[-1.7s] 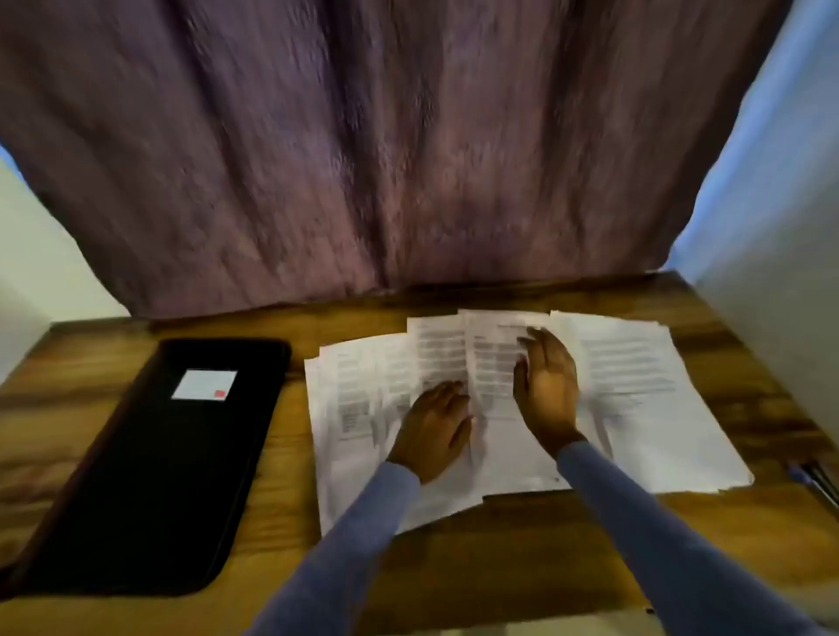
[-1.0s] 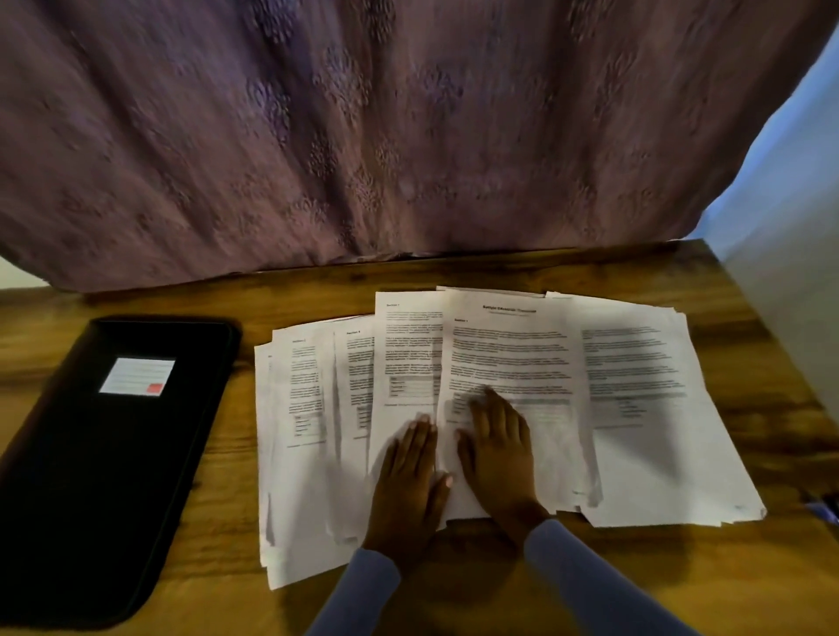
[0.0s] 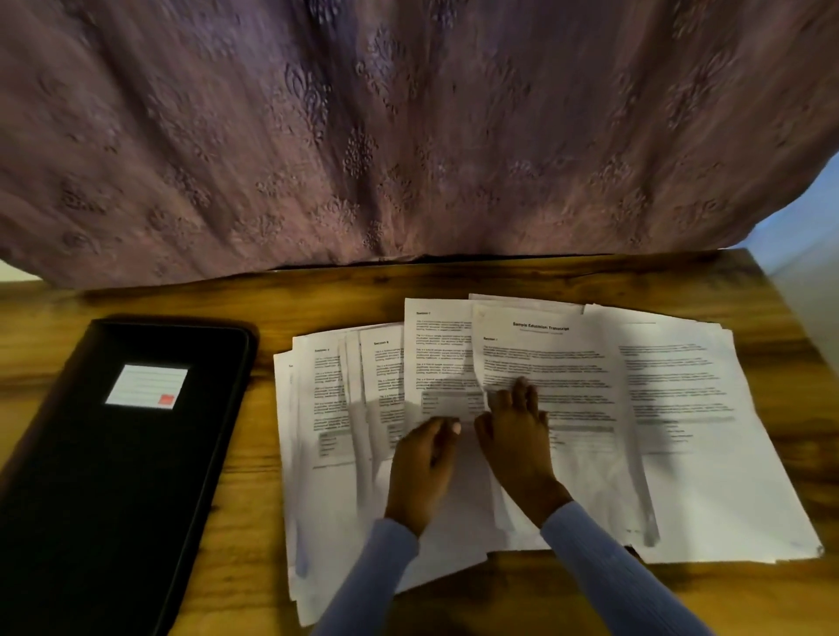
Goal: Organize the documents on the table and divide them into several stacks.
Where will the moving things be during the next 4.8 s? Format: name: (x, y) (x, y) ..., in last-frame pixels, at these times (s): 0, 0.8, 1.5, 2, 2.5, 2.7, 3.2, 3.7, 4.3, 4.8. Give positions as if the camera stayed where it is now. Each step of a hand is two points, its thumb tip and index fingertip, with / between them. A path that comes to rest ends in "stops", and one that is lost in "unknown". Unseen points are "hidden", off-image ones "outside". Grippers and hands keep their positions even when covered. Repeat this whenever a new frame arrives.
bundle of printed papers with title page: (557, 420) (534, 457) (696, 436) (718, 441) (723, 441) (720, 442) (716, 436) (697, 435) stops
left hand: (465, 424)/(461, 412) (464, 411)/(464, 394) (630, 386)/(629, 365) (600, 402)/(601, 394) (606, 403)/(605, 382) (617, 408)/(614, 386) (645, 421)/(638, 387) (612, 399)/(603, 373) (622, 404)/(606, 370) (580, 408)/(575, 374)
right hand: (484, 417)/(499, 386) (503, 426)/(514, 406) (622, 425)/(655, 383) (644, 419)/(651, 399) (674, 395)/(676, 377) (664, 393)/(674, 370) (640, 387)/(640, 384) (639, 381)/(655, 352) (636, 356)/(634, 353) (640, 374)/(635, 380)

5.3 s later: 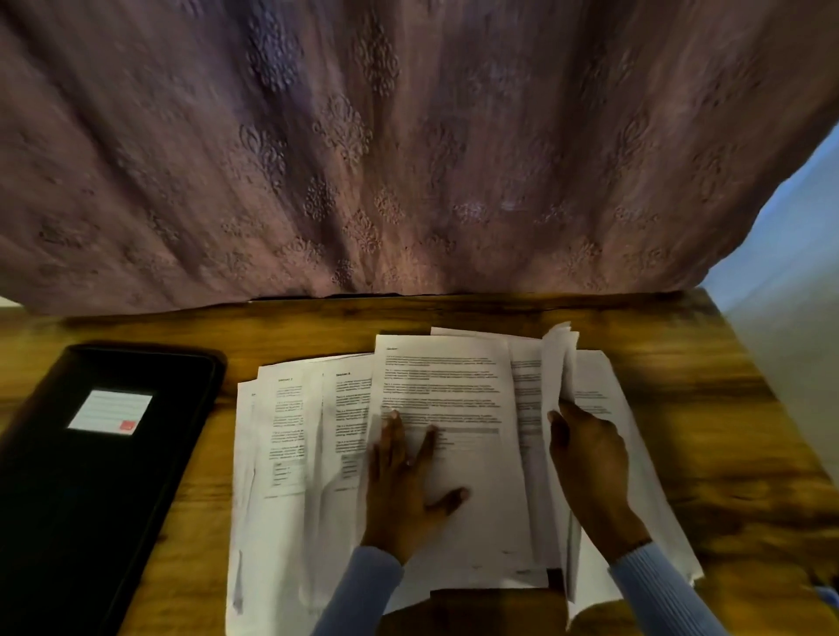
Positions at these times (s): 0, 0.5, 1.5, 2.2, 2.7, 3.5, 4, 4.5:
bundle of printed papers with title page: (613, 469) (580, 466) (492, 455) (488, 450) (469, 448) (450, 458) stops
spread pile of loose printed papers: (393, 472) (377, 483) (329, 494) (318, 494) (324, 494) (306, 503) stops
left hand: (466, 483)/(430, 425) (499, 436)/(477, 410) (440, 457)/(411, 413) (368, 447)/(368, 422) (328, 445)/(314, 414) (301, 456)/(300, 433) (278, 443)/(256, 417) (290, 453)/(280, 435)
right hand: (549, 425)/(550, 405) (512, 427)/(519, 406) (405, 459)/(411, 443) (411, 433)/(417, 435) (395, 443)/(400, 437) (373, 471)/(372, 462) (372, 480)/(373, 471) (376, 483)/(376, 469)

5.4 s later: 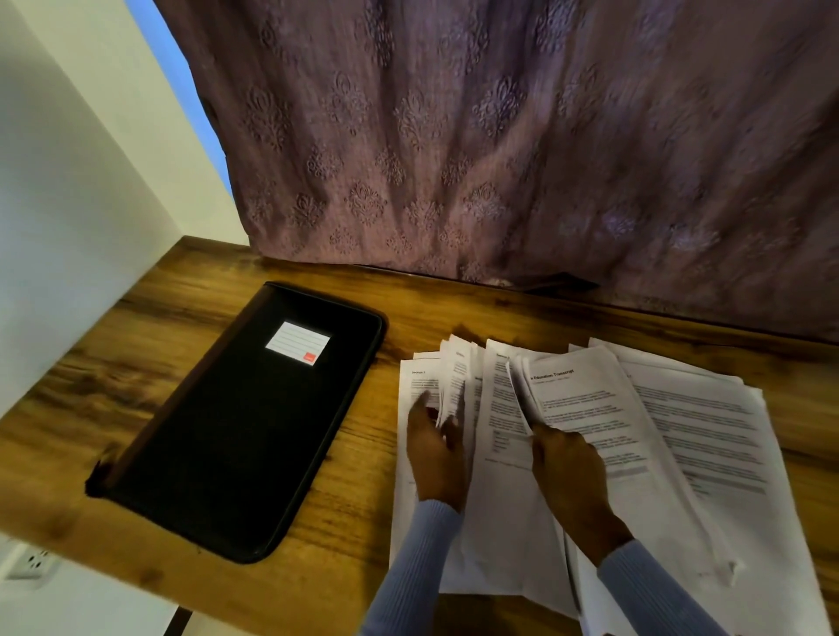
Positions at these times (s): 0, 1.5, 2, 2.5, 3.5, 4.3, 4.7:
bundle of printed papers with title page: (616, 466) hidden (638, 445) (709, 474) (706, 488) (775, 477) (753, 507)
single printed sheet: hidden (429, 412) (475, 322) (576, 484) (666, 502) (620, 482) (586, 483)
spread pile of loose printed papers: (478, 469) (476, 461) (500, 465) stops
left hand: (458, 417)/(439, 385) (426, 326)/(430, 329) (420, 196)/(407, 199) (490, 403)/(483, 397) (638, 512)/(639, 444) (612, 529)/(619, 501) (597, 526)/(586, 486)

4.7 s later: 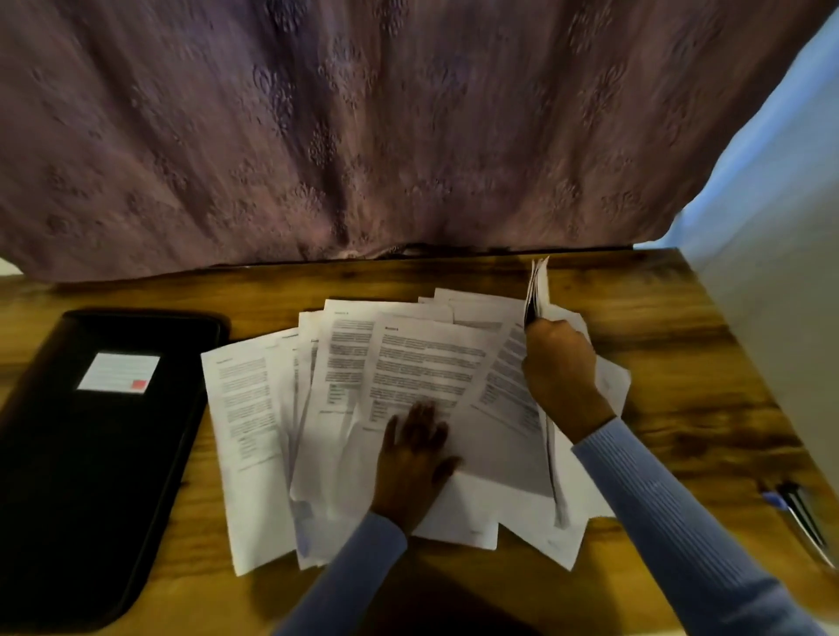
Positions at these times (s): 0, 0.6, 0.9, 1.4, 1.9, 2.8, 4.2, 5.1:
bundle of printed papers with title page: (553, 400) (574, 421) (578, 437) (569, 442) (550, 425) (489, 420) (433, 344) (477, 376)
single printed sheet: (419, 426) (416, 430) (402, 432) (402, 432) (402, 432) hidden hidden hidden
spread pile of loose printed papers: (367, 426) (367, 426) (367, 426) (367, 426) (372, 426) (397, 469) stops
left hand: (455, 455)/(445, 424) (484, 456)/(455, 409) (481, 450)/(449, 421) (439, 401)/(430, 370) (425, 382)/(410, 351) (392, 392)/(395, 364) (367, 319)/(363, 285) (410, 314)/(402, 291)
right hand: (519, 340)/(527, 334) (521, 352)/(531, 342) (511, 376)/(513, 360) (507, 384)/(504, 376) (469, 372)/(477, 370) (406, 362)/(422, 368) (497, 306)/(507, 283) (534, 338)/(540, 286)

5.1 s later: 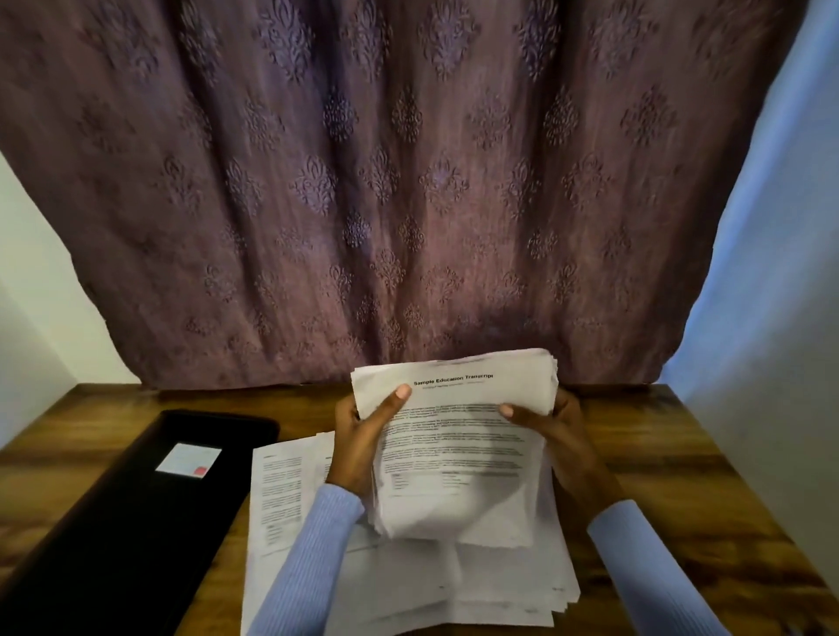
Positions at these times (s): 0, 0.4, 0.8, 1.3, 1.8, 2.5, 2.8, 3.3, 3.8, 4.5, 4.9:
bundle of printed papers with title page: (455, 446) (457, 452) (455, 450) (447, 450) (436, 440) (420, 433) (434, 455) (435, 470) (436, 472) stops
left hand: (408, 396)/(405, 383) (413, 417)/(406, 398) (411, 419)/(408, 407) (418, 434)/(410, 415) (401, 414)/(399, 401) (347, 431)/(352, 418) (364, 435)/(364, 428) (373, 448)/(367, 430) (372, 450)/(358, 435) (378, 457)/(371, 435) (382, 462)/(370, 439)
right hand: (494, 418)/(500, 385) (480, 434)/(489, 408) (479, 443)/(490, 417) (487, 369)/(521, 326) (407, 401)/(432, 342) (477, 444)/(489, 423) (497, 448)/(504, 423) (507, 454)/(509, 431) (504, 450)/(508, 423) (506, 463)/(517, 432) (504, 471)/(514, 444)

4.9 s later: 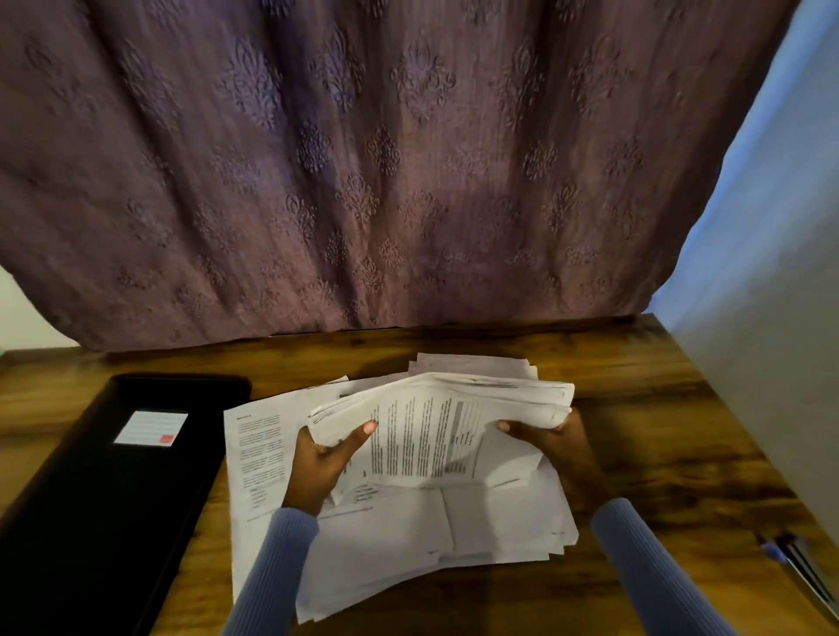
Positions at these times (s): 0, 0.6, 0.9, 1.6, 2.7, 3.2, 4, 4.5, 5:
bundle of printed papers with title page: (435, 433) (438, 430) (432, 428) (441, 473) (419, 454) (418, 449) (414, 443) (431, 440) (431, 439)
left hand: (369, 423)/(353, 397) (365, 426)/(353, 398) (363, 413)/(354, 390) (332, 395)/(339, 389) (320, 416)/(317, 406) (319, 422)/(316, 412) (313, 426)/(311, 414) (361, 520)/(360, 499) (363, 530)/(364, 505)
right hand: (504, 425)/(510, 391) (539, 389)/(535, 383) (544, 381)/(538, 370) (514, 384)/(509, 371) (510, 460)/(515, 446) (507, 455)/(512, 448) (526, 450)/(525, 448) (538, 469)/(537, 461) (536, 470)/(535, 461)

